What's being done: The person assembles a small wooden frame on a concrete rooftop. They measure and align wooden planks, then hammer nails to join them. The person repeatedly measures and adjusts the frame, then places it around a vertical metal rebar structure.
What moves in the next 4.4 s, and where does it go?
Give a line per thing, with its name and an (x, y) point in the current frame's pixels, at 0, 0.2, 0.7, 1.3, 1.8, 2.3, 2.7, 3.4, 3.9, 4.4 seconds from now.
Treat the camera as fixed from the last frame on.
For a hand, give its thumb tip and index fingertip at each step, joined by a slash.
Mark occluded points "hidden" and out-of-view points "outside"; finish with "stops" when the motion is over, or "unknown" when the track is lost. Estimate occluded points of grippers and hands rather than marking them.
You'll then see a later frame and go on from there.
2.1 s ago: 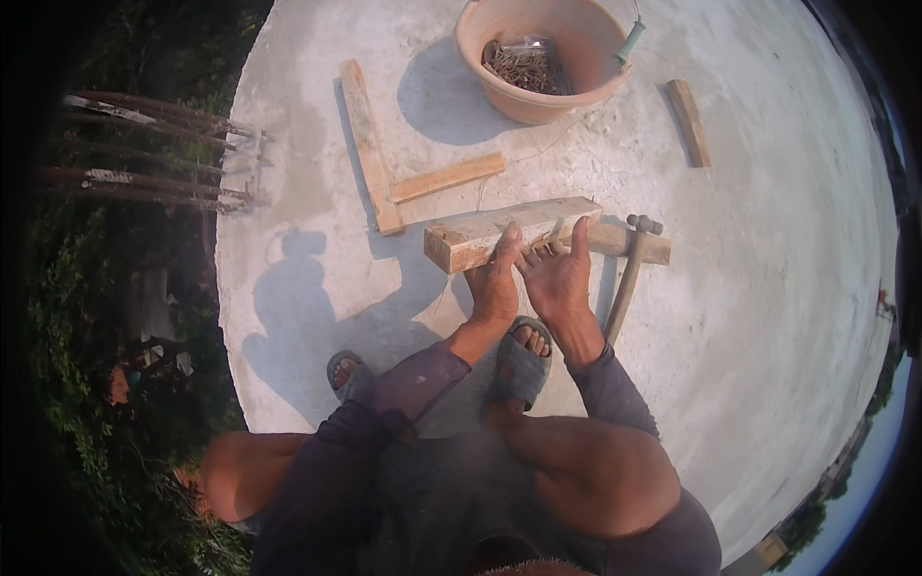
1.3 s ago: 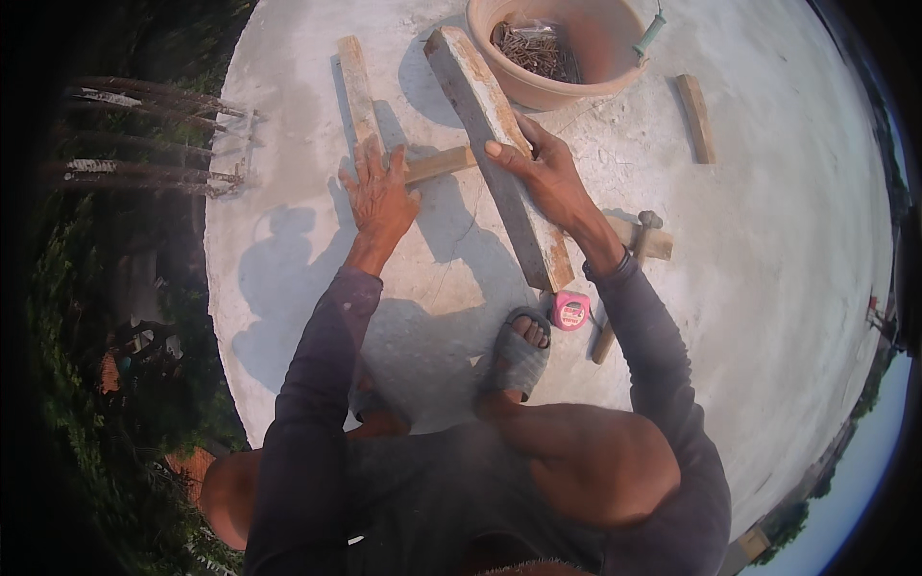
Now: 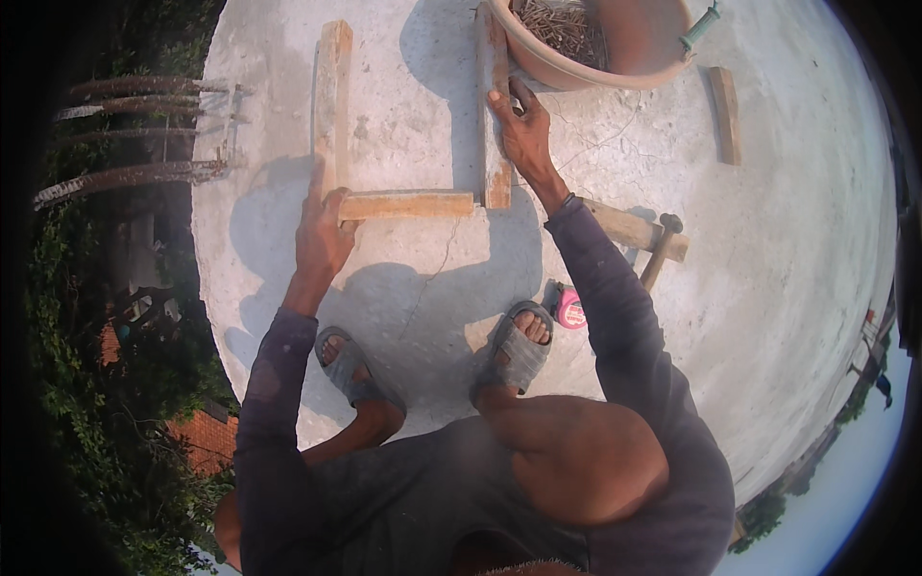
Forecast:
weathered wooden plank: (496, 98) (488, 102) (488, 100) (483, 108) (479, 123) stops
L-shaped wooden frame piece: (331, 127) (331, 123) (332, 124) (316, 140) (321, 135) (318, 146) stops
pink tape measure: (572, 307) (572, 307) (572, 307) (572, 307) (572, 307) (572, 307) (565, 305) (573, 311) (576, 329) (529, 320)
left hand: (353, 221)/(345, 193) (353, 222)/(346, 195) (354, 222)/(346, 196) (334, 233)/(327, 207) (335, 232)/(328, 206) (371, 241)/(383, 209) (468, 263)/(473, 250) (494, 306)/(500, 294) (519, 329)/(520, 321) (521, 286)/(543, 278)
right hand: (488, 94)/(507, 84) (480, 96)/(509, 81) (466, 121)/(508, 82) (470, 128)/(498, 72) (465, 137)/(493, 86) (486, 182)/(510, 150) (554, 319)/(565, 284) (563, 326)/(571, 274) (569, 332)/(594, 283) (531, 328)/(551, 255)

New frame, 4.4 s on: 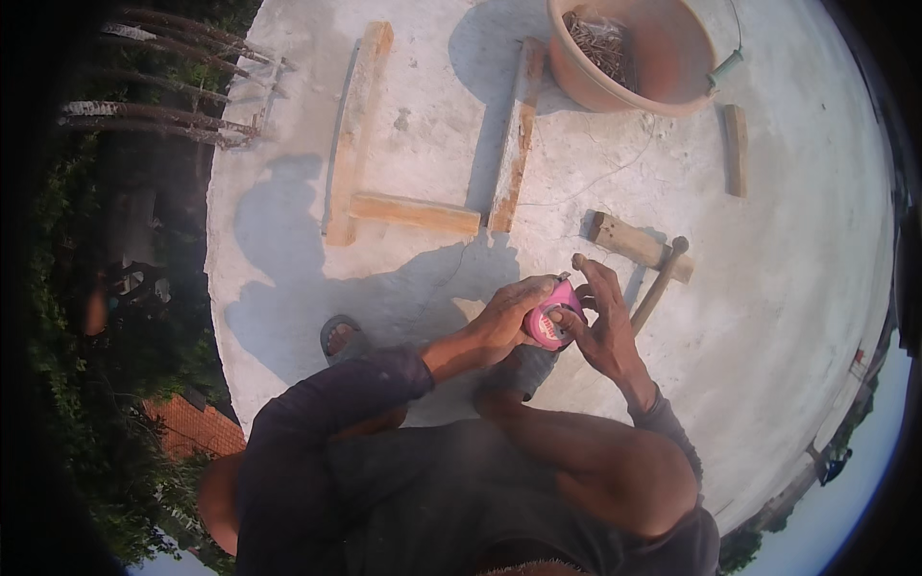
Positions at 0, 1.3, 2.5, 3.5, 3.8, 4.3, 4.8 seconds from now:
pink tape measure: (552, 320) (394, 301) (349, 293) (495, 309) (491, 310) (481, 309) (492, 310)
left hand: (545, 287)/(562, 284) (365, 90)/(356, 68) (370, 92)/(361, 69) (464, 229)/(469, 194) (465, 238)/(473, 204) (465, 241)/(474, 210) (465, 240)/(477, 213)
right hand: (550, 329)/(575, 260) (385, 297)/(380, 272) (333, 290)/(353, 277) (478, 307)/(489, 295) (469, 311)/(488, 295) (457, 311)/(480, 290) (469, 313)/(488, 291)

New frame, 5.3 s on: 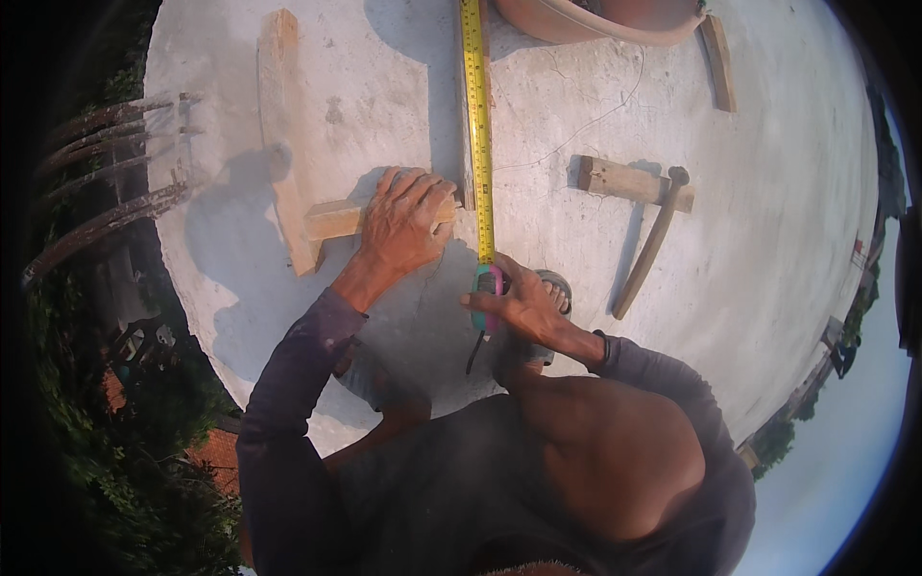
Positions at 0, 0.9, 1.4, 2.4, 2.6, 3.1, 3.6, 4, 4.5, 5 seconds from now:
left hand: (443, 218)/(448, 188) (417, 215)/(429, 186) (413, 213)/(428, 182) (416, 206)/(431, 176) (420, 204)/(432, 176) (411, 207)/(429, 177) (414, 208)/(427, 178) (407, 211)/(424, 180) stops

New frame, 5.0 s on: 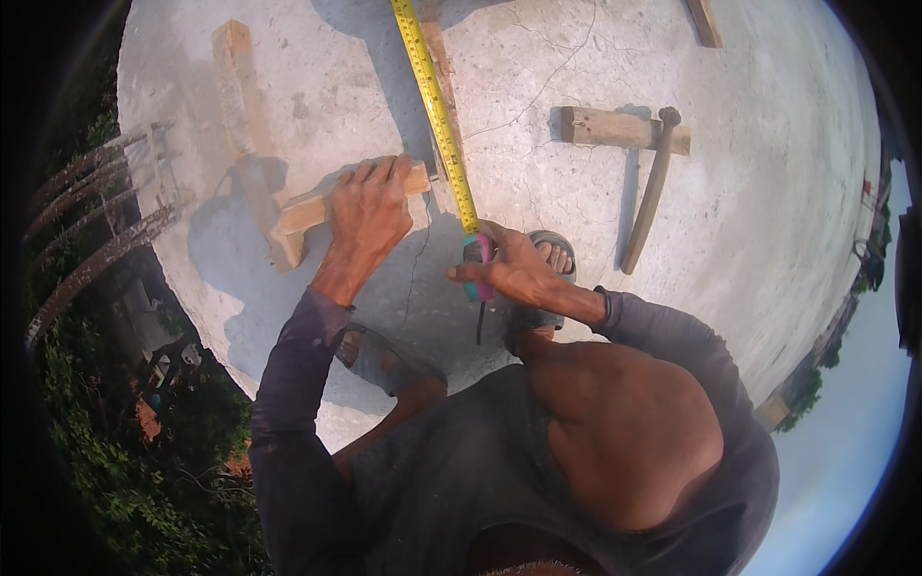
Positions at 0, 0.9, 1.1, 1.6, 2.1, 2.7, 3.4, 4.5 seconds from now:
weathered wooden plank: (436, 58) (436, 58) (436, 58) (436, 58) (429, 60) (419, 53) (419, 60) (170, 82)
L-shaped wooden frame piece: (252, 144) (252, 144) (252, 144) (252, 144) (255, 144) (253, 148) (248, 152) (225, 169)
pink tape measure: (478, 266) (503, 244) (541, 240) (573, 229) hidden hidden hidden (593, 242)
left hand: (389, 193)/(403, 160) (395, 191)/(403, 156) (399, 192)/(400, 151) (407, 202)/(398, 158) (404, 187)/(395, 155) (400, 185)/(395, 158) (391, 188)/(392, 159) (348, 173)/(305, 145)
right hand: (454, 273)/(466, 247) (481, 274)/(504, 205) (526, 275)/(558, 186) (550, 239)/(573, 181) (410, 114)/(463, 69) (409, 112)/(445, 71) (408, 91)/(424, 71) (188, 129)/(248, 2)

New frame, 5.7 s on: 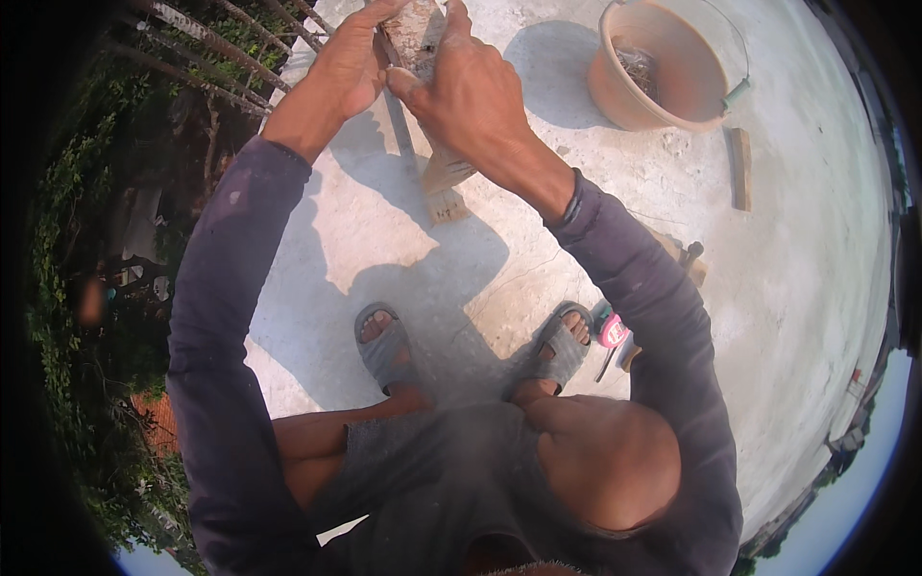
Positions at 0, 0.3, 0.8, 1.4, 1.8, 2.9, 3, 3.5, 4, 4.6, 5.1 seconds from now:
weathered wooden plank: (415, 32) (396, 58) (375, 53) (408, 53) (425, 42) (426, 54) (426, 53) (429, 52) stops
L-shaped wooden frame piece: (425, 151) (438, 186) (428, 130) (427, 154) (412, 137) (425, 161) stops
wooden-handled hammer: (681, 269) (681, 269) (681, 269) (681, 269) (672, 308) (493, 88) stops
left hand: (379, 4)/outside (396, 14)/(411, 14) (378, 18)/(390, 19) (406, 14)/(420, 17) (421, 10)/(434, 14) (412, 4)/(432, 9) (415, 3)/(435, 8) (420, 4)/(435, 11) (420, 3)/(434, 8) (422, 0)/(433, 6) (428, 5)/(439, 9)
right hand: (389, 79)/(452, 22) (462, 78)/(515, 27) (669, 308)/(686, 305) (650, 319)/(679, 315) (665, 320)/(672, 314) (473, 172)/(469, 117) (474, 171)/(470, 118) (475, 173)/(470, 121) stops

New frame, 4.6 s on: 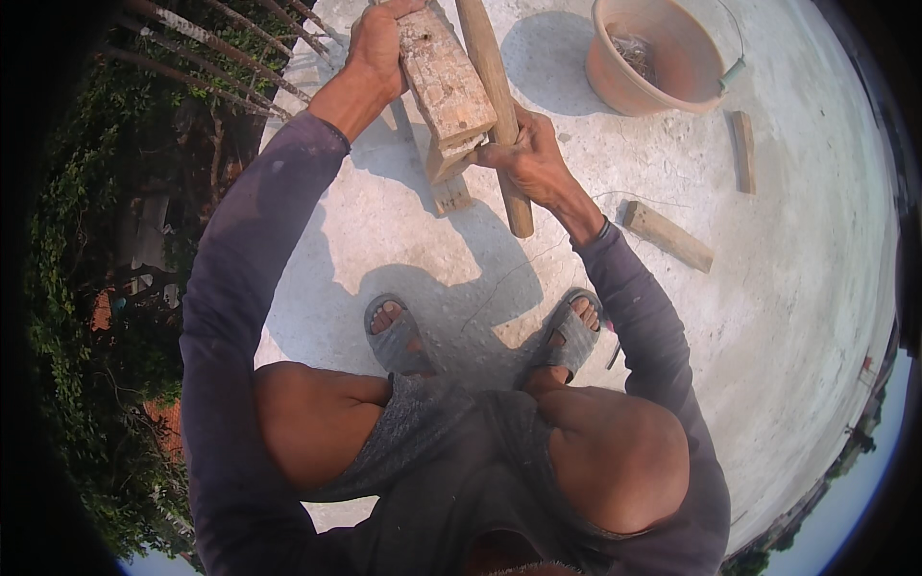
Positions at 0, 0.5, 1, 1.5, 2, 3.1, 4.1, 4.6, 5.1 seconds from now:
weathered wooden plank: (431, 45) (432, 47) (418, 40) (421, 38) (413, 43) (417, 44) (553, 42) (563, 66) (557, 67)
L-shaped wooden frame piece: (428, 151) (427, 153) (438, 169) (443, 167) (444, 169) (444, 175) (432, 99) (444, 112) (443, 116)
wooden-handled hammer: (490, 78) (491, 79) (575, 110) (619, 146) (526, 179) (528, 183) (607, 226) stops
left hand: outside/(428, 2) (423, 1)/(435, 4) outside/(424, 3) outside/(431, 8) (408, 6)/(426, 10) (414, 18)/(428, 18) (562, 27)/(535, 20) (507, 56)/(489, 42) (453, 97)/(412, 94)
right hand: (477, 158)/(471, 112) (478, 159)/(471, 115) (541, 192)/(546, 135) (582, 246)/(604, 211) (547, 258)/(575, 220) (551, 254)/(585, 224) (629, 174)/(633, 166) (617, 144)/(623, 142) (556, 106)/(589, 96)

